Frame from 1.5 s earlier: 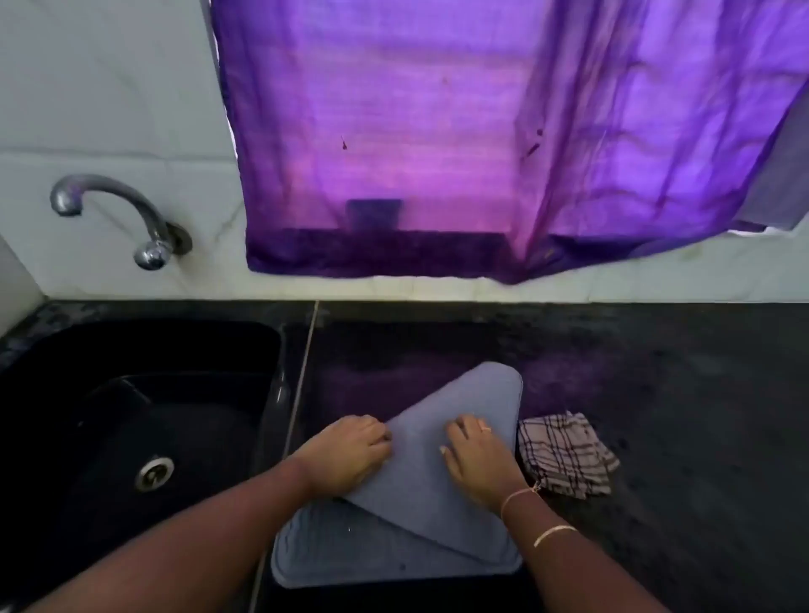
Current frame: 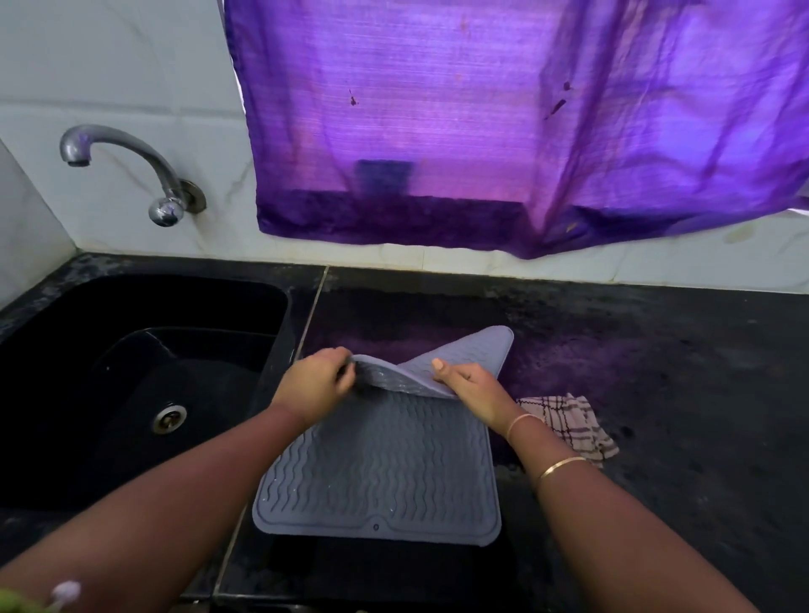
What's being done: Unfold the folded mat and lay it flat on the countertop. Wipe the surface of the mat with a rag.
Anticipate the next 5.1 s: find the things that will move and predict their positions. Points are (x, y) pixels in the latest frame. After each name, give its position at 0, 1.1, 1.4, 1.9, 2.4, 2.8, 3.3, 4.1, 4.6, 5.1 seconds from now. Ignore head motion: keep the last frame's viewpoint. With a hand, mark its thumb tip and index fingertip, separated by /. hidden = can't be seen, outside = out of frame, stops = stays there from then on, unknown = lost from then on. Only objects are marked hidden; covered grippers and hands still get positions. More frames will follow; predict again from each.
grey ribbed silicone mat: (386, 442) (383, 411) stops
checkered rag: (571, 427) (571, 427) (571, 427) (583, 430) (433, 335) (389, 306) (345, 298) (369, 296) (342, 297) (352, 286)
left hand: (348, 363)/(346, 365) (305, 357)/(305, 341) (311, 357)/(312, 340) (327, 361)/(330, 346) (312, 340)/(323, 335) (297, 353)/(300, 319) (311, 372)/(321, 323) (311, 373)/(324, 316) (311, 371)/(323, 311) (313, 318)/(331, 300)
right hand: (432, 359)/(443, 400) (398, 334)/(400, 317) (477, 373)/(493, 369) (535, 407)/(542, 409) (450, 316)/(448, 309) (402, 282)/(400, 287) (328, 323)/(324, 303) (363, 323)/(362, 298) (338, 324)/(335, 305) (360, 275)/(353, 272)

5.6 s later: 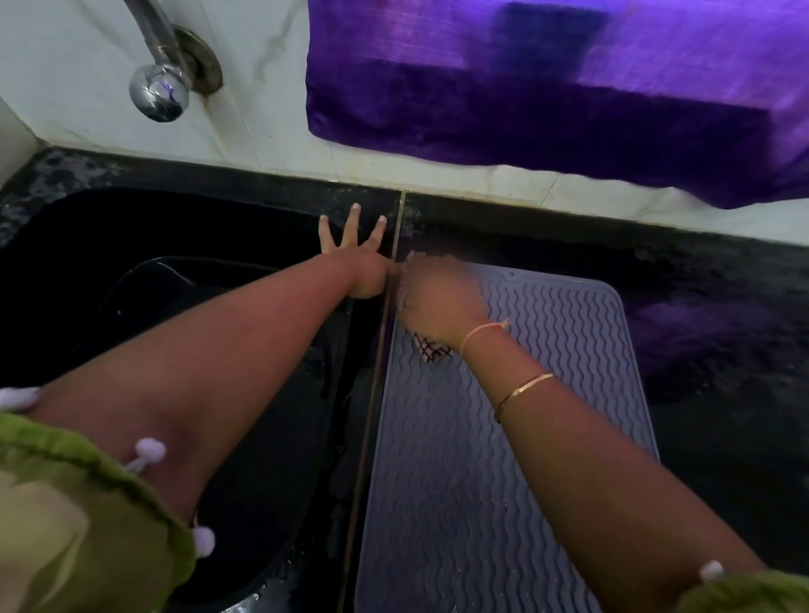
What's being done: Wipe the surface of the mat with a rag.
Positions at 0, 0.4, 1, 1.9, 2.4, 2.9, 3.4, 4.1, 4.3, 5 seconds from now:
checkered rag: (430, 322) (409, 369) (428, 306) (418, 303) (459, 351) (432, 306) (437, 315) (432, 393) (452, 331) (442, 388)
left hand: (363, 273)/(407, 261) (401, 284)/(413, 258) (400, 287)/(405, 260) (398, 317)/(408, 295) (400, 354)/(406, 293) (401, 357)/(402, 301) (395, 365)/(398, 286) (386, 360)/(403, 284) (397, 376)/(407, 299) (395, 401)/(403, 309)
right hand: (402, 307)/(415, 253) (409, 386)/(390, 343) (413, 311)/(412, 267) (403, 329)/(416, 266) (458, 338)/(449, 319) (408, 335)/(438, 281) (456, 314)/(439, 284) (427, 376)/(431, 371) (449, 288)/(466, 280) (407, 391)/(426, 341)

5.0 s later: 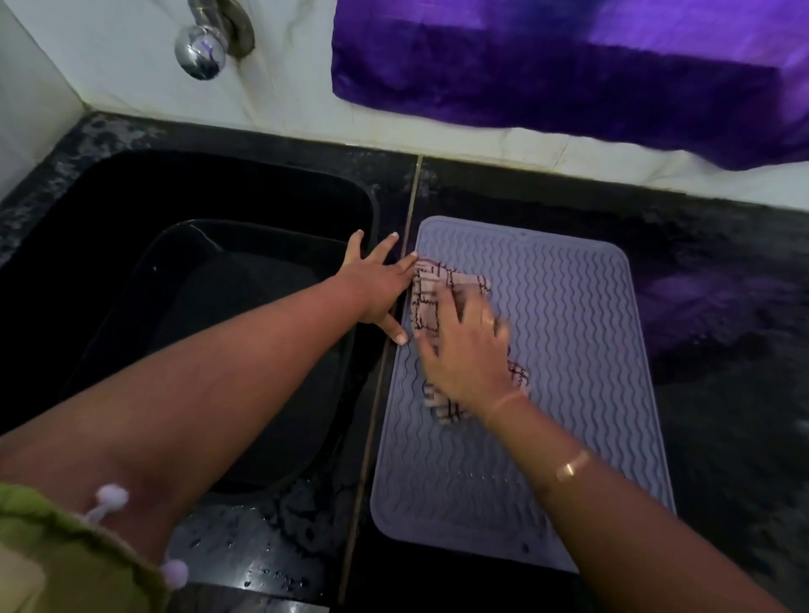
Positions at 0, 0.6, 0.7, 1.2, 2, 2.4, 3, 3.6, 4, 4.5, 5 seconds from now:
checkered rag: (453, 329) (456, 336) (449, 354) (437, 427) (467, 470) (483, 417) (435, 442) (438, 418) (429, 449) (406, 461) (491, 247)
left hand: (409, 342)/(418, 261) (408, 345)/(420, 259) (402, 337)/(416, 253) (410, 343)/(422, 287) (393, 345)/(420, 312) (402, 375)/(416, 354) (398, 374)/(418, 339) (395, 406)/(415, 336) (397, 410)/(417, 333) (392, 407)/(406, 311) (408, 404)/(415, 295)
right hand: (420, 330)/(439, 286) (415, 336)/(432, 287) (415, 372)/(420, 319) (446, 426)/(409, 384) (448, 526)/(416, 523) (469, 370)/(443, 361) (473, 377)/(444, 336) (412, 430)/(418, 399) (421, 445)/(426, 419) (410, 477)/(401, 466) (489, 231)/(491, 208)

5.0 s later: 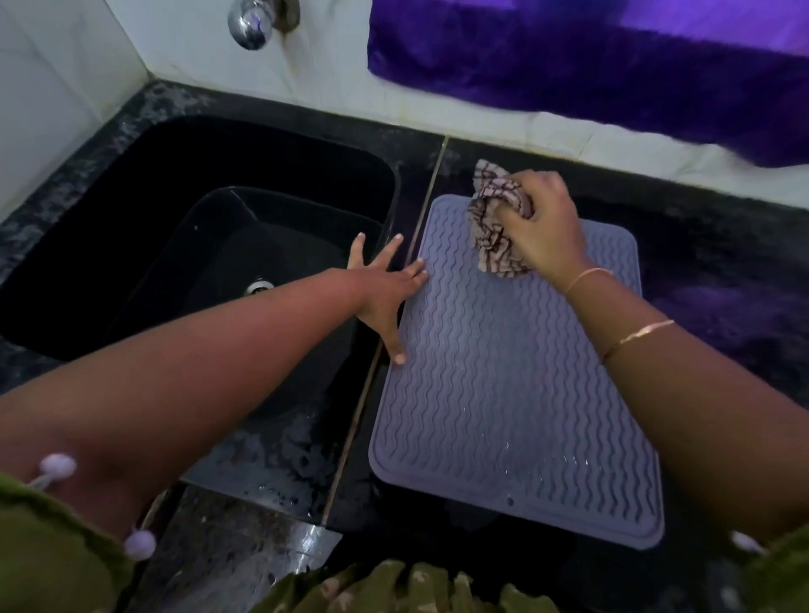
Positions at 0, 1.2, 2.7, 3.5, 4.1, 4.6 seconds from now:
checkered rag: (498, 221) (460, 278) (420, 397) (436, 392) (485, 394) (457, 447)
left hand: (405, 360)/(424, 264) (406, 315)/(429, 244) (409, 338)/(426, 273) stops
right hand: (497, 204)/(502, 184) (448, 300)/(437, 260) (405, 418)/(408, 377) (430, 408)/(418, 369) (472, 359)/(467, 322) (458, 445)/(428, 426)

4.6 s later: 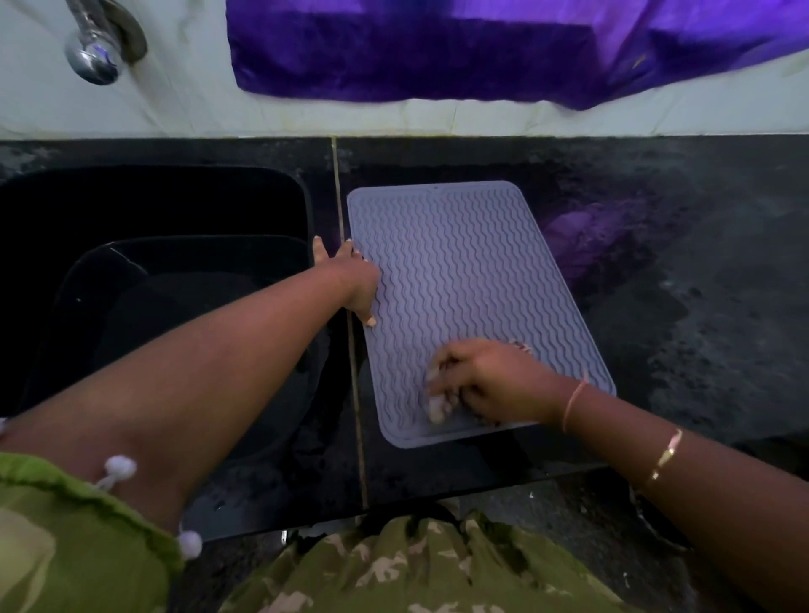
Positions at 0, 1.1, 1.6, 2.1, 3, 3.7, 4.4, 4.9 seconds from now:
checkered rag: (455, 389) (437, 325) (448, 360) (482, 227) (425, 243) (411, 250) (431, 349) (455, 399)
left hand: (369, 324)/(363, 264) (373, 321)/(363, 260) (372, 323)/(364, 257) (383, 298)/(366, 255) (383, 294)/(371, 214) stops
right hand: (455, 388)/(424, 384) (396, 374)/(395, 348) (469, 424)/(438, 404) (487, 182)/(485, 185) (404, 263)/(410, 242) (396, 273)/(397, 249) (408, 279)/(414, 267) (448, 392)/(430, 359)

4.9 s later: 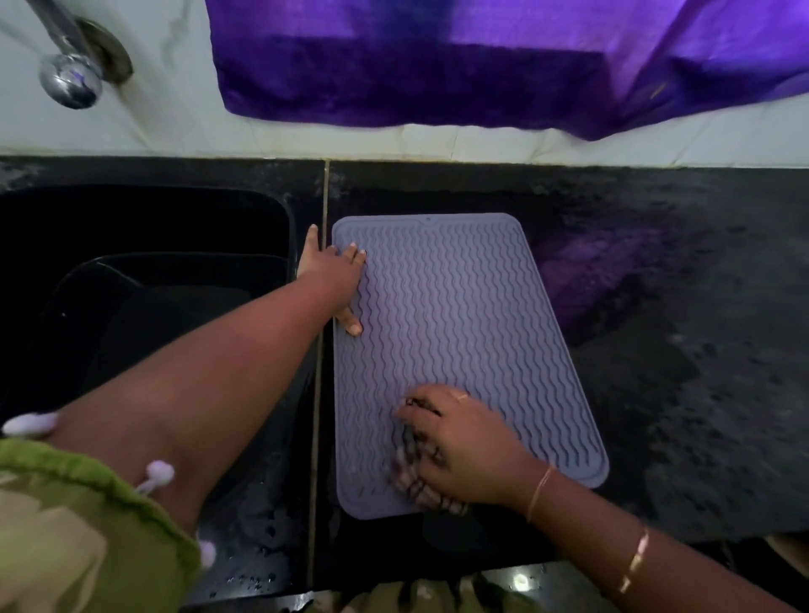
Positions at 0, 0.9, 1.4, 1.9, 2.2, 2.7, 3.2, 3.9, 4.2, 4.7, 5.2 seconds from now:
checkered rag: (422, 465) (411, 458) (408, 448) (436, 299) (439, 319) (441, 328) (420, 252) (426, 257) (434, 379) (435, 325) (465, 459)
left hand: (361, 332)/(357, 243) (364, 364)/(360, 270) (364, 366)/(360, 275) (363, 366)/(361, 273) (364, 367)/(361, 269) (360, 364)/(366, 257) (355, 324)/(372, 265) (356, 311)/(367, 262) (358, 318)/(367, 262) (366, 361)/(377, 326) (374, 384)/(377, 326)
right hand: (412, 458)/(400, 414) (418, 485)/(392, 449) (402, 466)/(385, 411) (465, 268)/(451, 243) (436, 265)/(450, 246) (422, 289)/(420, 271) (411, 276)/(417, 251) (414, 274)/(422, 249) (439, 413)/(425, 369) (420, 323)/(429, 289) (470, 480)/(444, 453)

